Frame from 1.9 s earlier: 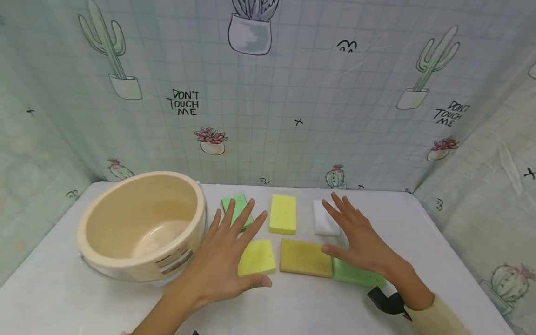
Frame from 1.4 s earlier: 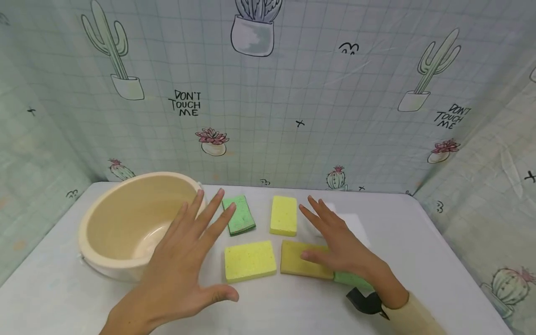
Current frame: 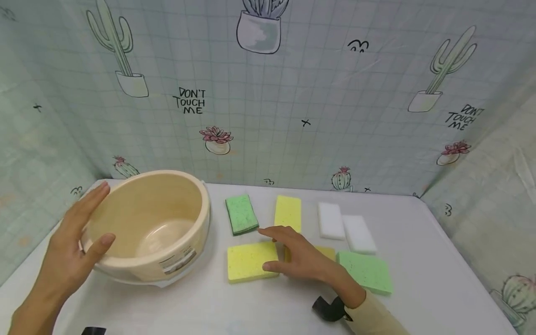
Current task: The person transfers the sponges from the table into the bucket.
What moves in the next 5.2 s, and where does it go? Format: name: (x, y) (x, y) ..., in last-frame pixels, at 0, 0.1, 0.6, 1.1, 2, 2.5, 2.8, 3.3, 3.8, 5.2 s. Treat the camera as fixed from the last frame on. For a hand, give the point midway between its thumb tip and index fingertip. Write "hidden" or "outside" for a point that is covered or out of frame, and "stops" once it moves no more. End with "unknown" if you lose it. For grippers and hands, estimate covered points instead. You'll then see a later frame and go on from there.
large bright yellow sponge: (253, 262) (253, 262) (253, 262) (253, 262) (254, 260) (253, 250) (249, 239) (229, 214) (193, 203) (141, 211)
left hand: (108, 208) (105, 209) (101, 214) (92, 218) stops
right hand: (259, 251) (259, 252) (261, 256) (263, 261) (266, 258) (267, 249) (265, 238) (247, 214) (215, 201) (155, 204)

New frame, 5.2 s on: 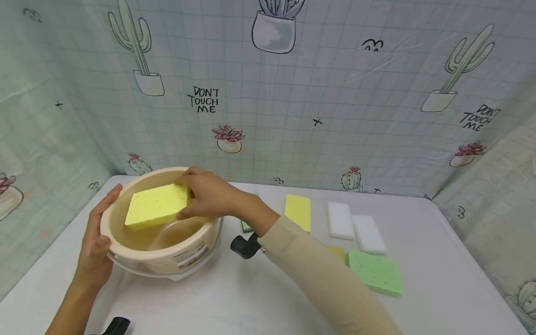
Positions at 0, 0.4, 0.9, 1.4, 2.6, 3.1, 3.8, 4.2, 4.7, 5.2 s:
large bright yellow sponge: (157, 207) (158, 208) (159, 206) (179, 233) stops
green sponge with dark scouring pad: (247, 225) (247, 225) (247, 225) (247, 225) (247, 225) (247, 225) (247, 225) (247, 225) (247, 225) (255, 210)
right hand: (171, 200) (173, 201) (174, 199) (178, 191) (247, 191) (250, 207) (250, 218) stops

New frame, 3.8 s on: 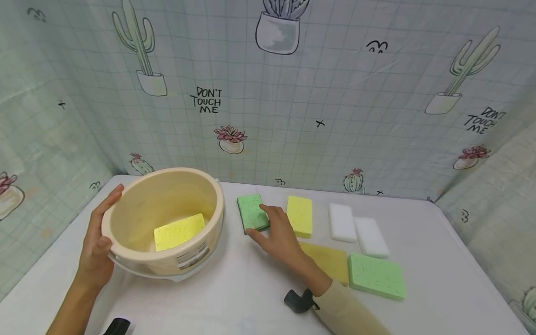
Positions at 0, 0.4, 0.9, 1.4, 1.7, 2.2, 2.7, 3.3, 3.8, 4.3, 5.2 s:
green sponge with dark scouring pad: (253, 213) (253, 213) (253, 213) (258, 212) (258, 211) (259, 210) (255, 211) (256, 196) (259, 184) (243, 181) (171, 211)
right hand: (251, 219) (254, 222) (252, 221) (251, 221) (252, 221) (255, 222) (257, 222) (261, 208) (264, 196) (251, 189) (182, 209)

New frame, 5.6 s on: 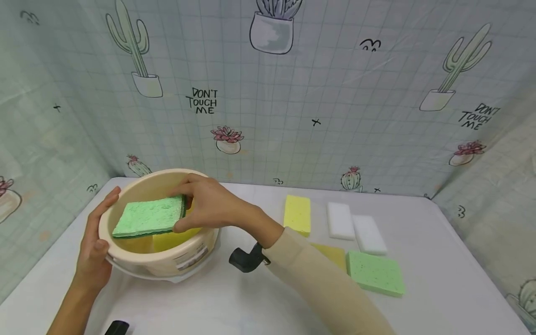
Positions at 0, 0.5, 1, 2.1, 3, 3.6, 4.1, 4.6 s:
green sponge with dark scouring pad: (150, 217) (148, 216) (149, 214) (149, 216) (160, 209) (179, 229) stops
right hand: (169, 212) (166, 209) (168, 203) (170, 207) (176, 200) (203, 190) (253, 198) (292, 201)

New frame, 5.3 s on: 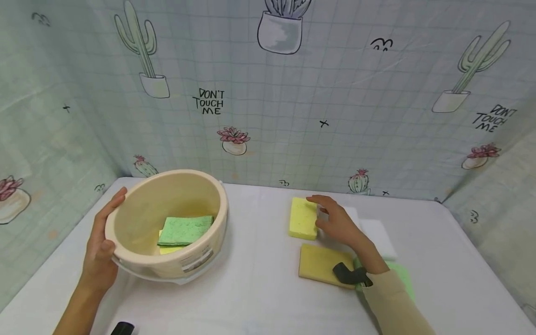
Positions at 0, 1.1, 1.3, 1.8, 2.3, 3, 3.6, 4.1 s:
small pale yellow sponge: (303, 218) (295, 221) (293, 223) (287, 226) (286, 226) (287, 218) (285, 208) (277, 198)
right hand: (312, 210) (306, 217) (305, 218) (300, 224) (300, 225) (301, 218) (301, 211) (296, 204)

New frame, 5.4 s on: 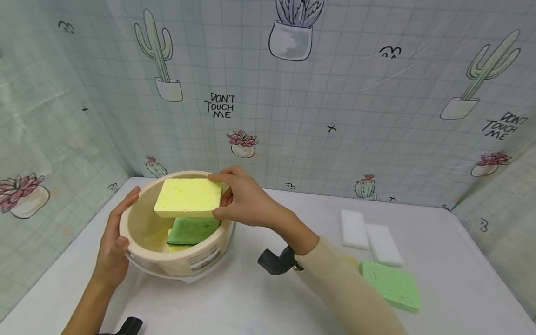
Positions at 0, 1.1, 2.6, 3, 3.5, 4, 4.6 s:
small pale yellow sponge: (188, 197) (176, 200) (190, 223) stops
right hand: (211, 195) (194, 195) (229, 191) (264, 206) (312, 237) (337, 256) (345, 266)

